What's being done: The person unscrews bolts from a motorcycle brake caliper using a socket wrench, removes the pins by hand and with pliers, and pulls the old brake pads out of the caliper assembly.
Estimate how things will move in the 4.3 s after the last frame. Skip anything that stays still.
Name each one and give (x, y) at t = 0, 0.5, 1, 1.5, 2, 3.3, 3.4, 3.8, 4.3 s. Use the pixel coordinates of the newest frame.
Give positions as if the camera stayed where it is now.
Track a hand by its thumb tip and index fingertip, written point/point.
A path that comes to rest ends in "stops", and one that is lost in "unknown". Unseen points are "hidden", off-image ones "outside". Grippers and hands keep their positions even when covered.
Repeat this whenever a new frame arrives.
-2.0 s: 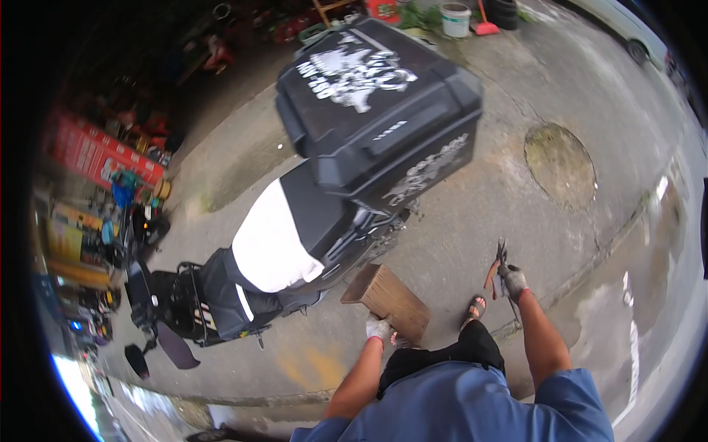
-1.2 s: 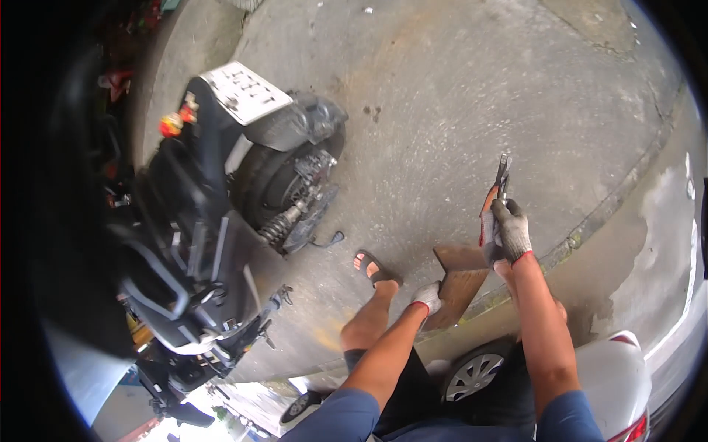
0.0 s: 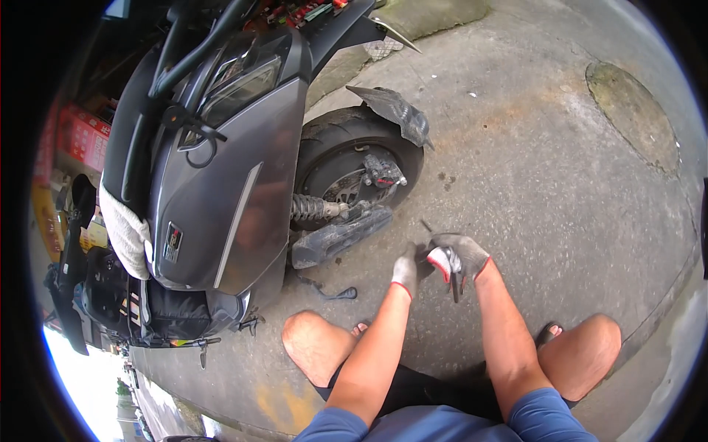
L-shaped socket wrench: (454, 276) (447, 288) (456, 275) (453, 279) (426, 297) (393, 257) (393, 255) (387, 250) (392, 257)
hex bit socket: (427, 228) (423, 259) (432, 262) (432, 264) (423, 240) (411, 205) stops
spare white glove with red cuff: (441, 262) (437, 275) (450, 269) (444, 277) (435, 275) (410, 241) stops
left hand: (416, 246)/(427, 246) (400, 243)/(409, 241) (422, 255)/(429, 253) (411, 255)/(420, 254) (414, 233)/(422, 235) (374, 273)/(375, 264) (375, 271)/(376, 262) (374, 265)/(371, 257) (387, 267)/(383, 269)
right hand: (438, 240)/(431, 243) (436, 251)/(430, 250) (460, 243)/(457, 243) (436, 276)/(438, 264) (430, 252)/(421, 253) (420, 213)/(411, 218) (417, 213)/(409, 218) (420, 209)/(409, 212) (418, 213)/(405, 217)

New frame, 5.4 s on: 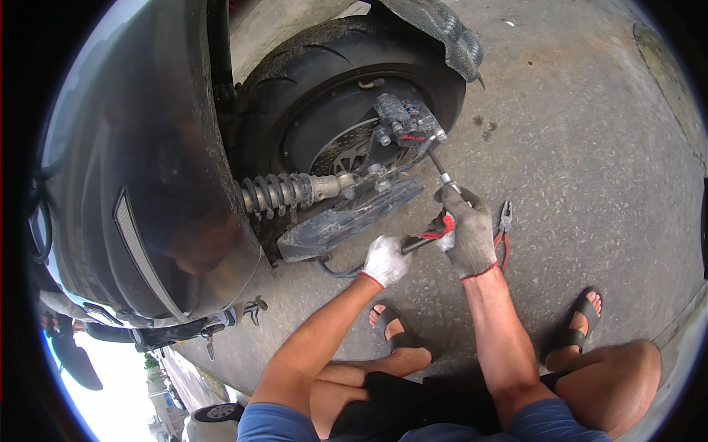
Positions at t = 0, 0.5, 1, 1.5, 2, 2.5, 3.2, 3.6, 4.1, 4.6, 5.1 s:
L-shaped socket wrench: (420, 242) (424, 243) (431, 230) (435, 228) (429, 225) (435, 225) (436, 225) (424, 229) (414, 232) stops
hex bit socket: (441, 171) (444, 173) (440, 168) (441, 170) (435, 164) (438, 167) (439, 165) (434, 167) (428, 164) (426, 164) (433, 167)
spare white glove with red cuff: (444, 231) (444, 232) (456, 220) (432, 193) (453, 207) (439, 196) (451, 197) (460, 223) (453, 233) (455, 236) (464, 232)
left hand: (413, 248)/(414, 244) (417, 248)/(418, 243) (406, 248)/(409, 242) (410, 248)/(407, 240) (407, 242)/(404, 240) (408, 245)/(408, 240) (406, 245)/(408, 238) (395, 254)/(387, 236) (375, 170)/(379, 159) (374, 161)/(366, 161) (324, 282)/(314, 275)
right hand: (447, 189)/(436, 194) (450, 190)/(440, 195) (471, 184)/(454, 183) (418, 161)/(408, 162) (451, 186)/(441, 176) (431, 171)/(425, 174) (449, 167)/(434, 163) (464, 187)/(443, 190) (466, 200)/(450, 199) (471, 204)/(454, 200) (478, 203)/(464, 199)

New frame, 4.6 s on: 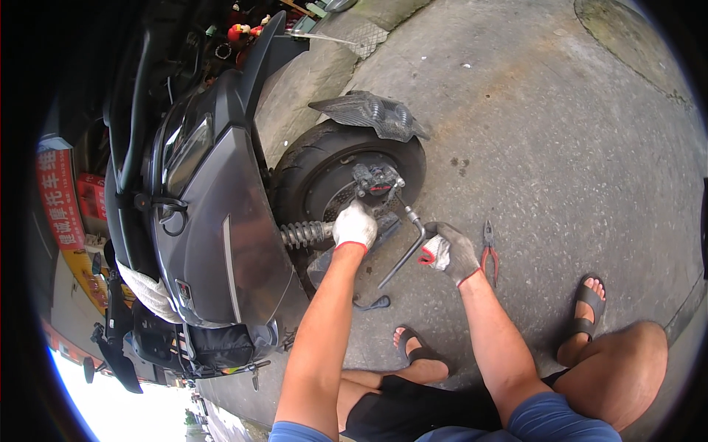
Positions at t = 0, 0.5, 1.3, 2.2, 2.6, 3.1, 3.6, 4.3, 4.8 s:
L-shaped socket wrench: (406, 257) (408, 258) (409, 257) (404, 263) (402, 266) (404, 273) (384, 276) (364, 275) (383, 272)
hex bit socket: (405, 206) (410, 206) (412, 204) (411, 205) (411, 206) (414, 211) (383, 209) stops
spare white glove with red cuff: (435, 253) (445, 251) (443, 251) (421, 252) (420, 252) (423, 261) (398, 262) (387, 261) (391, 262)
left hand: (367, 210)/(363, 212) (345, 304)/(339, 301) (345, 323)/(346, 317) (392, 282)/(387, 277) (392, 282)/(386, 278) (391, 291)/(387, 285) (379, 297)/(374, 293) (354, 294)/(349, 287) (383, 286)/(378, 283)
right hand: (441, 227)/(428, 227) (451, 225)/(440, 225) (445, 221)/(435, 223) (417, 215)/(412, 225) (417, 212)/(410, 223) (421, 220)/(415, 231) (388, 219)/(385, 228) (383, 215)/(374, 220) (382, 219)/(380, 230)

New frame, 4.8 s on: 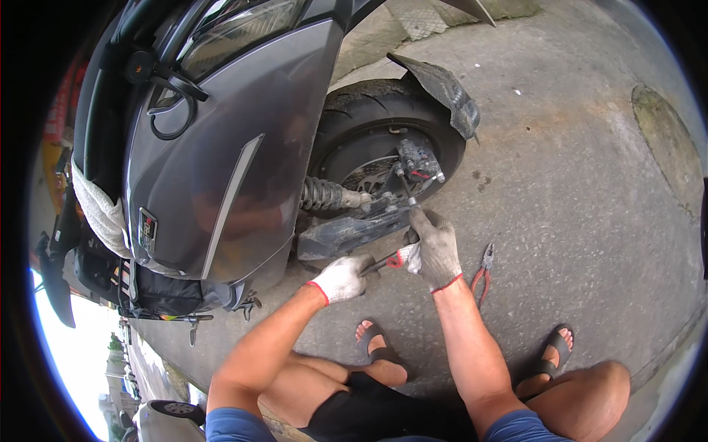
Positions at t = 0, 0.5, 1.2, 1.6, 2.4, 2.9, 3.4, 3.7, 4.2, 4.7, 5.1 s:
L-shaped socket wrench: (382, 263) (402, 259) (402, 269) (409, 266) (403, 279) (431, 237) (436, 251) (407, 272) (402, 263) stops
hex bit socket: (408, 194) (415, 202) (403, 212) (398, 220) (396, 229) (415, 207) (435, 215) (438, 211) (433, 205) stops
spare white glove with red cuff: (407, 259) (418, 259) (416, 252) (414, 251) (412, 261) (423, 268) (432, 274) (436, 265) (433, 256) stops
left hand: (377, 278)/(370, 271) (386, 276)/(391, 272) (390, 287)/(395, 283) (393, 292)/(394, 284) (445, 277)/(451, 268) (450, 260)/(454, 257) (395, 274)/(398, 265) (403, 288)/(400, 276) (392, 280)/(380, 280) (380, 273)/(377, 265) (389, 280)/(384, 272)
right hand: (415, 209)/(406, 220) (420, 210)/(413, 218) (411, 209)/(408, 228) (406, 210)/(402, 227) (400, 221)/(401, 230) (411, 223)/(420, 218) (433, 231)/(432, 237) (448, 222)/(437, 228) (445, 213)/(433, 218) stops

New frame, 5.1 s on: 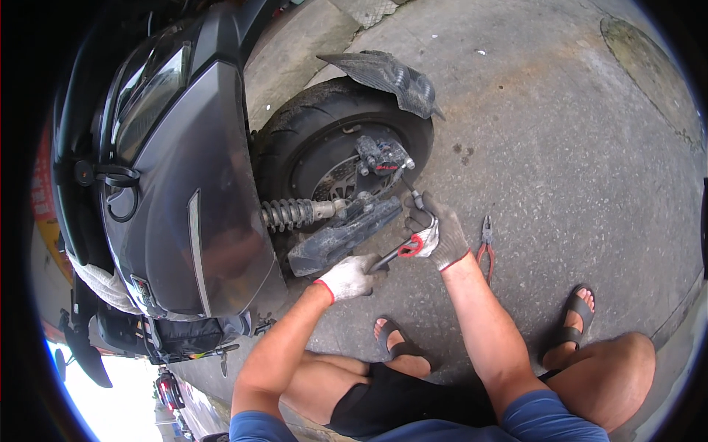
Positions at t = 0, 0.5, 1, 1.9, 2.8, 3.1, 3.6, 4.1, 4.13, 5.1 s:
hex bit socket: (413, 191) (412, 192) (408, 200) (407, 200) (392, 199) (393, 203) (393, 206) (396, 206) (395, 206) (401, 203)
spare white glove with red cuff: (421, 241) (424, 243) (420, 250) (406, 254) (422, 249) (426, 248) (422, 242) stops
left hand: (385, 277)/(380, 270) (394, 268)/(387, 274) (389, 278)/(389, 277) (380, 281)/(383, 278) (378, 284)/(383, 278) (382, 283)/(383, 281) (389, 286)/(392, 278) (395, 282)/(398, 275) (395, 282)/(398, 275) (406, 274)/(407, 268)
right hand: (426, 194)/(410, 203) (425, 196)/(413, 206) (422, 199)/(409, 208) (409, 212)/(406, 217) (412, 199)/(406, 212) (410, 201)/(409, 217) (407, 200)/(402, 212) stops

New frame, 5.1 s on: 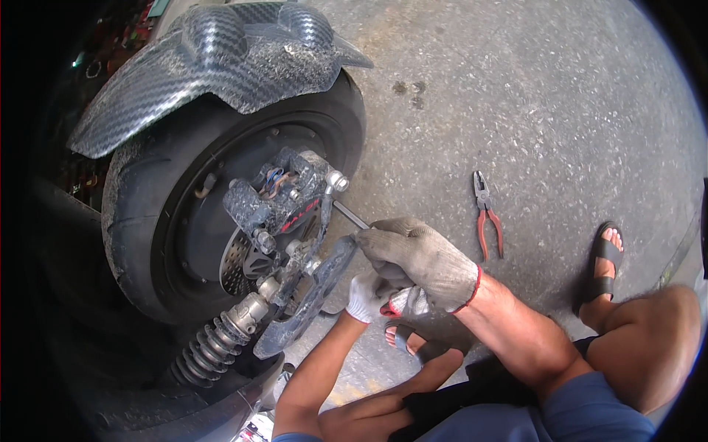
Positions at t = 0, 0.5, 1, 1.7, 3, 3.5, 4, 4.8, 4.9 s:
L-shaped socket wrench: (389, 285) (390, 254) (473, 202) (412, 242) (422, 264) (467, 261) (497, 283) stops
hex bit socket: (353, 219) (354, 203) (362, 225) (366, 201) (367, 208) (371, 210) (366, 216) stops
spare white glove with red cuff: (405, 302) (417, 295) (480, 233) hidden (439, 303) (473, 237) (513, 248) stops
left hand: (398, 281)/(395, 268) (374, 238)/(385, 226) (486, 143)/(485, 138) (419, 236)/(409, 221) (409, 304)/(403, 281) (404, 266)/(399, 245) (372, 259)/(370, 237) (363, 273)/(362, 248) (363, 274)/(361, 250)
right hand: (362, 234)/(360, 255) (357, 233)/(365, 245) (377, 247)/(390, 235) (366, 233)/(378, 217) (400, 225)/(404, 226) (467, 177)/(471, 172) (414, 197)/(392, 228) (390, 204)/(374, 232) (390, 209)/(373, 235)

